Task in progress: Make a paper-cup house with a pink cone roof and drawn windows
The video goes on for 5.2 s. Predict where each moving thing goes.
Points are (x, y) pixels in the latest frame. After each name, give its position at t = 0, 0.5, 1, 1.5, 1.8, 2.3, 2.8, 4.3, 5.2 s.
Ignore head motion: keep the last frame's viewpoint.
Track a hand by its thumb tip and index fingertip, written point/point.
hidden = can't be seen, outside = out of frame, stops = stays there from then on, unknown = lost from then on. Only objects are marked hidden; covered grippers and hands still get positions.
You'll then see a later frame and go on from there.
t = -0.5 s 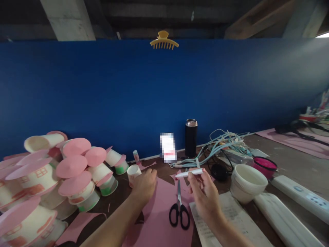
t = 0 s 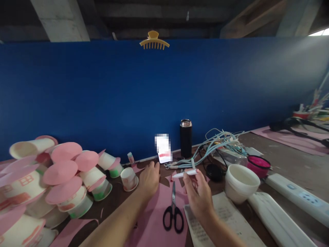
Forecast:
small white paper cup: (129, 179) (129, 179) (129, 178) (137, 210) (140, 218) (125, 188) (140, 190) (137, 194) (134, 196)
white marker pen with pink end: (185, 174) (177, 182) (173, 187) (178, 184) (175, 187) (173, 189) (173, 189) (171, 190) (161, 180)
left hand: (159, 173)/(159, 168) (130, 200)/(133, 200) (132, 177)/(125, 167) (142, 213)/(136, 189) (142, 223)/(136, 197) (128, 192)/(119, 177) (142, 195)/(137, 177) (139, 199)/(140, 179) (139, 199)/(140, 180)
right hand: (185, 173)/(185, 174) (177, 182)/(179, 187) (173, 187)/(175, 192) (175, 184)/(176, 184) (173, 187)/(174, 186) (171, 190)/(173, 192) (171, 190)/(172, 189) (169, 193)/(171, 192) (158, 181)/(159, 180)

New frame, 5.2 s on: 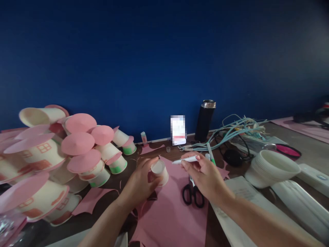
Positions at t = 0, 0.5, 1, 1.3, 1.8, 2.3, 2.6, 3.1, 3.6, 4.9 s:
white marker pen with pink end: (186, 160) (186, 156) (190, 151) (193, 146) (181, 162) (179, 163) (179, 163) (181, 163) (182, 163) (179, 167)
right hand: (183, 161)/(183, 160) (183, 153)/(183, 153) (184, 149)/(185, 151) (189, 144)/(188, 145) (178, 163)/(176, 163) (176, 165)/(175, 166) (176, 166)/(176, 166) (180, 164)/(179, 166) (177, 163)/(178, 162) (177, 167)/(175, 170)

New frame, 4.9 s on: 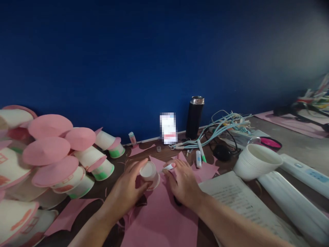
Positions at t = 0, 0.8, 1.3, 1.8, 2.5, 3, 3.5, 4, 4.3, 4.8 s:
white marker pen with pink end: (169, 167) (164, 178) (157, 188) (153, 196) (152, 206) (152, 208) (152, 203) (152, 199) (170, 183) (159, 149)
right hand: (166, 168)/(165, 171) (163, 180)/(160, 182) (155, 190)/(151, 193) (153, 196)/(146, 197) (152, 205)/(144, 203) (155, 206)/(145, 203) (148, 204)/(142, 199) (150, 198)/(148, 197) (171, 181)/(171, 184) (159, 149)/(160, 148)

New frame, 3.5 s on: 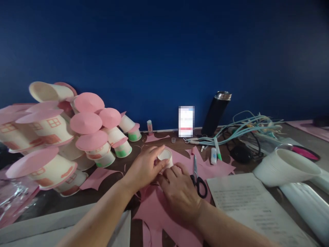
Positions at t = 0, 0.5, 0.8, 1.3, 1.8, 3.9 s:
white marker pen with pink end: (168, 184) (169, 180) (188, 169) (176, 139) hidden (171, 148)
right hand: (163, 185)/(157, 179) (167, 179)/(165, 178) (190, 168)/(189, 171) (176, 139)/(177, 138) (157, 144)/(157, 143) (173, 140)/(174, 138)

